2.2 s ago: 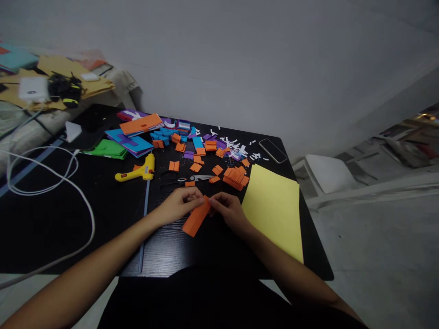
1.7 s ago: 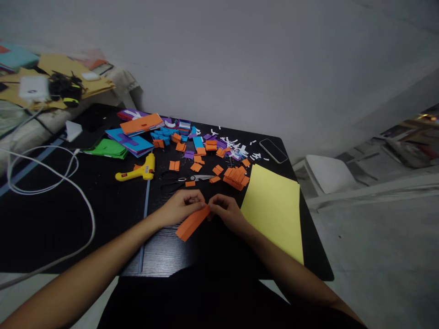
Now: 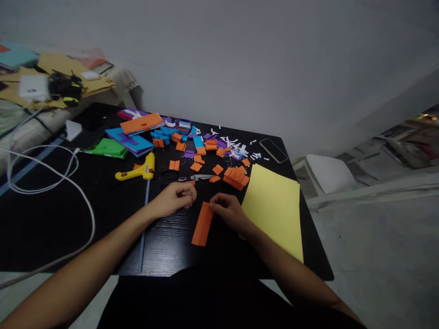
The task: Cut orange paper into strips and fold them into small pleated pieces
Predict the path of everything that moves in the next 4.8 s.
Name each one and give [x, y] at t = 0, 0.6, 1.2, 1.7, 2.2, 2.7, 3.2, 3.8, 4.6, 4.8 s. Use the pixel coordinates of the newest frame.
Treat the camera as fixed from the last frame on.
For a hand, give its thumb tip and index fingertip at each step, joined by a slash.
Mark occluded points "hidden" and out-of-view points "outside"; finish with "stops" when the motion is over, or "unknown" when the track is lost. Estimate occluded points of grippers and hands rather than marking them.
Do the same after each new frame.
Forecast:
long orange paper strip: [203, 224] [200, 232] [200, 235] [203, 229] [200, 233] [204, 219] [204, 215] [203, 214] [204, 208] [203, 209]
small pleated orange paper piece: [174, 165] [174, 165] [174, 165] [174, 165] [174, 165] [174, 165] [174, 165] [192, 178] [208, 192] [208, 193]
left hand: [195, 201]/[193, 203] [201, 210]/[201, 212] [200, 212]/[201, 213] [196, 206]/[197, 207] [200, 210]/[200, 212] [203, 199]/[200, 203] [186, 177]/[183, 168] [189, 181]/[194, 178] [199, 199]/[209, 197] [203, 199]/[208, 198]
right hand: [208, 206]/[211, 209] [202, 213]/[206, 213] [201, 214]/[205, 215] [206, 209]/[208, 210] [203, 211]/[206, 212] [205, 207]/[204, 198] [208, 203]/[204, 201] [208, 204]/[206, 192] [212, 199]/[210, 191] [210, 199]/[209, 191]

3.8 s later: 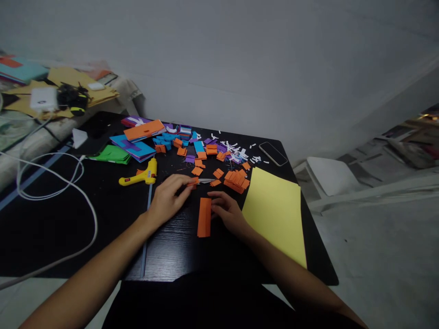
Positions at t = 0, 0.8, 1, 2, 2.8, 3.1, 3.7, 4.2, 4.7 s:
long orange paper strip: [204, 218] [205, 212] [204, 213] [204, 215] [211, 220] [213, 220] [213, 216] [209, 215] [209, 214]
small pleated orange paper piece: [193, 182] [209, 196] [209, 197] stops
left hand: [191, 185]/[195, 182] [200, 203]/[210, 201] [204, 203]/[209, 202] [206, 201]/[206, 196] [206, 204]/[208, 197] [207, 207]/[207, 201] [207, 204]/[209, 198] stops
right hand: [210, 207]/[207, 196] [213, 203]/[211, 194] [211, 203]/[211, 195] [210, 205]/[211, 198] [212, 204]/[213, 197] [213, 205]/[212, 197] [214, 202]/[219, 200] [213, 202]/[213, 200] [212, 202]/[214, 196]

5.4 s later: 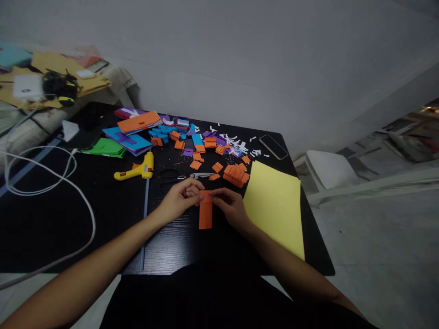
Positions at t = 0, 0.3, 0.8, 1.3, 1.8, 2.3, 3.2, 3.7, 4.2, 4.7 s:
long orange paper strip: [206, 210] [204, 210] [203, 209] [207, 209] [209, 208] [211, 203] [212, 203] [211, 203] [211, 202] [204, 202]
small pleated orange paper piece: [206, 195] [205, 195] [204, 195] [207, 195] [204, 196] hidden hidden hidden [194, 184] [194, 186]
left hand: [206, 197]/[204, 190] [204, 195]/[201, 191] [202, 195]/[201, 191] [204, 198]/[203, 193] [205, 198]/[203, 195] [206, 200]/[203, 198] [203, 197]/[202, 197] [202, 196]/[203, 193] [190, 180]/[191, 180] [201, 195]/[201, 197]
right hand: [212, 198]/[209, 196] [209, 205]/[207, 193] [207, 210]/[206, 193] [205, 204]/[208, 200] [206, 202]/[215, 193] [207, 201]/[211, 195] [207, 202]/[208, 193] [206, 201]/[208, 194] [207, 202]/[208, 195] [204, 206]/[207, 199]

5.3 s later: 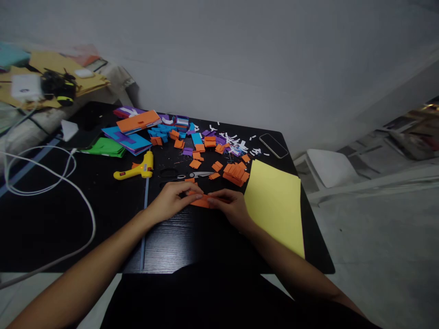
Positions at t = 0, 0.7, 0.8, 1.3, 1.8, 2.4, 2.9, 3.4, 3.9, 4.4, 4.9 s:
long orange paper strip: [202, 201] [203, 203] [203, 203] [203, 204] [204, 206] [205, 211] [206, 214] [207, 216] [205, 208] [206, 201] [207, 205]
left hand: [201, 196]/[202, 196] [201, 197]/[203, 197] [201, 198]/[203, 198] [201, 198]/[202, 198] [200, 198]/[202, 199] [201, 203]/[203, 205] [201, 204]/[202, 206] [198, 205]/[201, 206] [202, 201]/[204, 193] [206, 201]/[197, 207] [207, 203]/[198, 208]
right hand: [207, 201]/[208, 196] [207, 202]/[207, 197] [207, 202]/[207, 198] [207, 201]/[206, 195] [204, 210]/[205, 197] [202, 219]/[203, 206] [203, 217]/[204, 205] [203, 214]/[203, 204] [204, 208]/[206, 209] [206, 202]/[207, 201] [205, 204]/[201, 200]

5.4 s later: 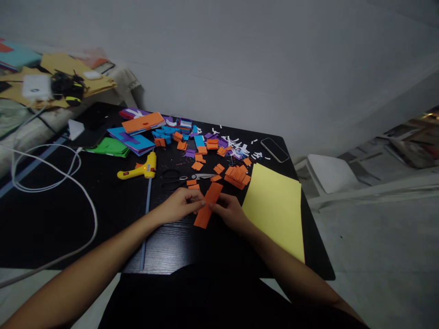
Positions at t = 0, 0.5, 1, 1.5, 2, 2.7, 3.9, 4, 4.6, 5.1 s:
long orange paper strip: [209, 206] [207, 208] [208, 207] [207, 209] [206, 205] [209, 196] [207, 210] [208, 206] [208, 207] [212, 199]
left hand: [206, 202]/[201, 208] [206, 206]/[198, 209] [206, 206]/[198, 208] [202, 208]/[198, 211] [201, 205]/[196, 207] [202, 199]/[204, 197] [203, 198]/[209, 199] [203, 198]/[210, 194] [208, 198]/[207, 198] [208, 199]/[206, 199]
right hand: [207, 205]/[204, 201] [207, 207]/[205, 204] [208, 207]/[206, 205] [206, 209]/[202, 205] [212, 202]/[212, 198] [209, 201]/[209, 200] [209, 202]/[208, 196] [209, 200]/[209, 195] [209, 200]/[210, 194] [212, 198]/[213, 194]

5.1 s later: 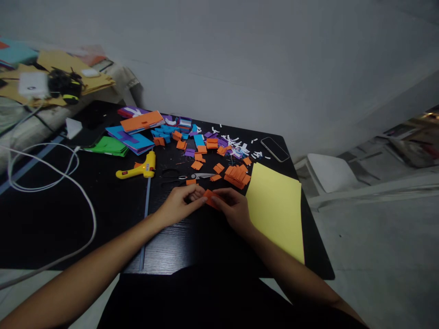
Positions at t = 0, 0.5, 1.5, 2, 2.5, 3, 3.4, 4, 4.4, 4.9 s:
long orange paper strip: [211, 199] [210, 199] [212, 200] [212, 205] [210, 206] stops
left hand: [207, 198]/[206, 199] [208, 199]/[205, 199] [204, 199]/[210, 189] [205, 201]/[210, 195] [203, 197]/[208, 195] stops

